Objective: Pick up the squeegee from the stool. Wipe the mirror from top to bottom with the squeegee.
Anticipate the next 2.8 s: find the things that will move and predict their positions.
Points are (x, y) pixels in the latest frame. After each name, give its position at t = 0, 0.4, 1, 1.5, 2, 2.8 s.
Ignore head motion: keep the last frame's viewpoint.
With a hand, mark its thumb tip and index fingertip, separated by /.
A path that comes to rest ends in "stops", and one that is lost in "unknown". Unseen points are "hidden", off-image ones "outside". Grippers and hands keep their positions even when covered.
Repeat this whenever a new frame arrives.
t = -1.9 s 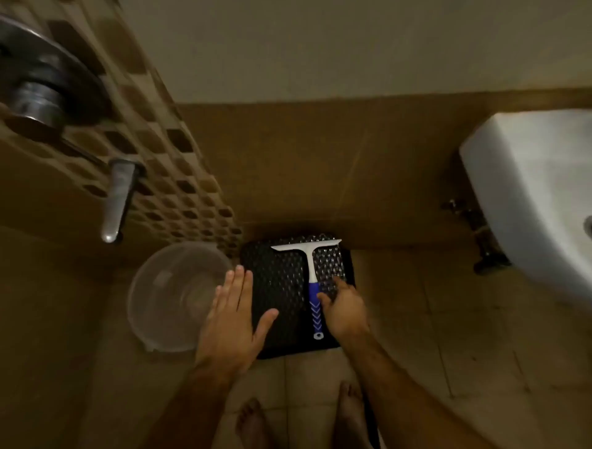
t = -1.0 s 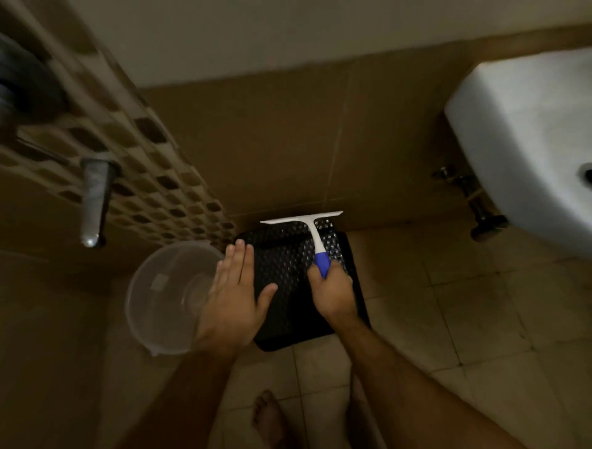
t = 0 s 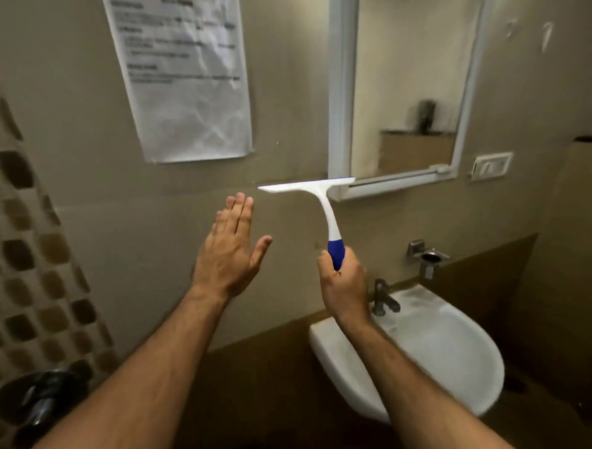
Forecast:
white squeegee with blue handle: (333, 228) (400, 119) outside (437, 3) (431, 23) outside
left hand: (267, 236)/(245, 199) (329, 120)/(309, 80) outside (352, 4)/outside (350, 7)/outside (350, 11)/outside
right hand: (322, 252)/(324, 262) (387, 146)/(385, 160) outside/(416, 21) (439, 10)/(417, 43) (433, 31)/(412, 67) outside/(415, 33)

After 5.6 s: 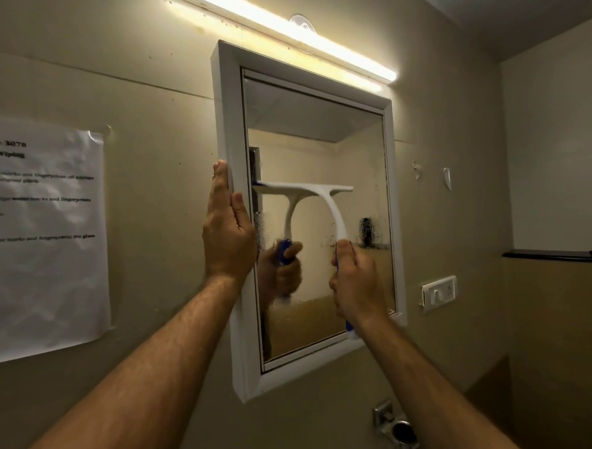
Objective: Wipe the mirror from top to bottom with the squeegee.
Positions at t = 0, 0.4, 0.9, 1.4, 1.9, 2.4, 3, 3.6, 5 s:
white squeegee with blue handle: (340, 228) (347, 212) (354, 235) (348, 262) (347, 288) (347, 304) (349, 333) (348, 329) (352, 329)
left hand: (236, 190)/(217, 158) (237, 195)/(219, 165) (236, 199)/(219, 170) (235, 203)/(217, 174) (234, 207)/(217, 179) (235, 209)/(217, 180) (235, 217)/(220, 189) (236, 223)/(220, 194) (235, 237)/(219, 210)
right hand: (341, 240)/(331, 271) (350, 221)/(333, 242) (355, 247)/(344, 270) (350, 273)/(339, 295) (348, 299)/(337, 321) (348, 318)/(337, 339) (351, 351)/(338, 368) (349, 345)/(338, 365) (353, 347)/(344, 370)

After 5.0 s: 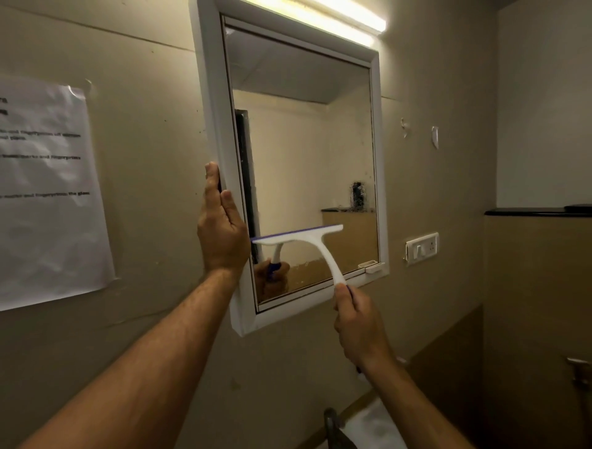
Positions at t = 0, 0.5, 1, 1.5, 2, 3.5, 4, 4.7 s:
white squeegee with blue handle: (336, 271) (337, 278) (339, 295) (340, 291) (342, 296) (331, 196) (345, 133) (348, 107)
left hand: (225, 191)/(209, 165) (226, 195)/(210, 169) (226, 197)/(210, 171) (226, 199)/(211, 174) (227, 202)/(212, 176) (224, 139)/(204, 104) (225, 137)/(208, 103) (312, 161)/(342, 153)
right hand: (336, 286)/(329, 306) (339, 292)/(331, 311) (341, 307)/(333, 328) (343, 303)/(335, 323) (345, 308)/(337, 330) (342, 215)/(335, 207) (355, 163)/(334, 178) (361, 136)/(353, 138)

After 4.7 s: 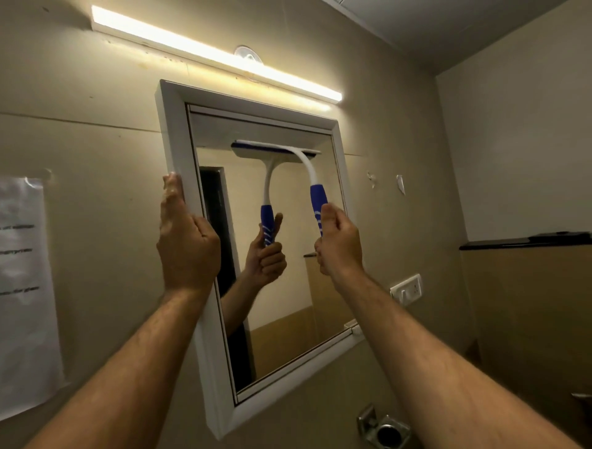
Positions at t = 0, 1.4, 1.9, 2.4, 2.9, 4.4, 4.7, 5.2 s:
white squeegee with blue handle: (314, 176) (295, 196) (288, 189) (293, 214) (300, 240) (310, 297) (320, 354) (337, 359)
left hand: (284, 229)/(311, 223) (193, 212)/(170, 174) (194, 213)/(170, 174) (194, 212)/(171, 175) (194, 212)/(172, 176) (182, 219)/(171, 181) (183, 223)/(172, 186) (180, 223)/(170, 186)
right hand: (328, 203)/(322, 203) (308, 225)/(304, 201) (300, 215)/(297, 185) (303, 241)/(293, 216) (310, 263)/(302, 232) (316, 323)/(311, 291) (326, 383)/(318, 353) (344, 380)/(338, 359)

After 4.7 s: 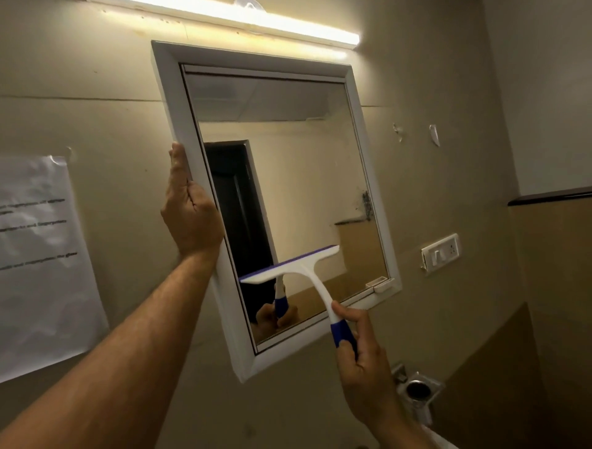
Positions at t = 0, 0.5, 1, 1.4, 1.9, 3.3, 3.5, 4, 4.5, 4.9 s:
white squeegee with blue handle: (332, 310) (352, 315) (344, 279) (332, 241) (339, 262) (351, 294) (341, 297) (342, 339) (344, 356) (343, 349)
left hand: (189, 188)/(175, 152) (186, 188)/(172, 152) (188, 191)/(173, 153) (190, 193)/(175, 156) (191, 196)/(176, 157) (195, 212)/(178, 173) (195, 214)/(178, 176) (195, 216)/(177, 178) stops
right hand: (340, 337)/(330, 309) (359, 335)/(351, 314) (350, 299)/(344, 276) (338, 259)/(333, 235) (344, 282)/(338, 259) (346, 328)/(351, 290) (338, 328)/(341, 293) (339, 375)/(341, 337) (342, 392)/(342, 357) (344, 387)/(342, 350)

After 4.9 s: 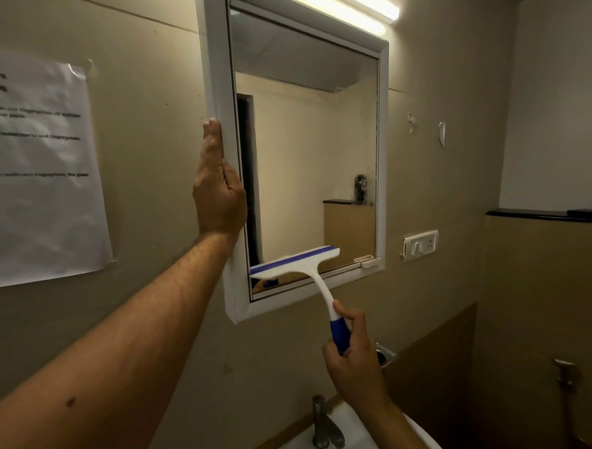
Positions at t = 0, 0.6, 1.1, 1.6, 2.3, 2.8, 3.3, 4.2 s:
white squeegee with blue handle: (332, 308) (353, 172) (358, 108) (373, 101) (377, 83) (378, 87) (380, 119) (383, 165)
left hand: (220, 161)/(209, 122) (222, 159)/(208, 117) (222, 86)/(202, 37) (238, 85)/(203, 26) (243, 80)/(205, 30) (244, 84)/(207, 33) (245, 111)/(208, 62) (246, 122)/(210, 75)
right hand: (325, 340)/(332, 308) (343, 196)/(358, 164) (354, 141)/(367, 102) (368, 133)/(379, 106) (372, 113)/(387, 85) (387, 106)/(389, 88) (392, 136)/(390, 118) (393, 180)/(390, 166)

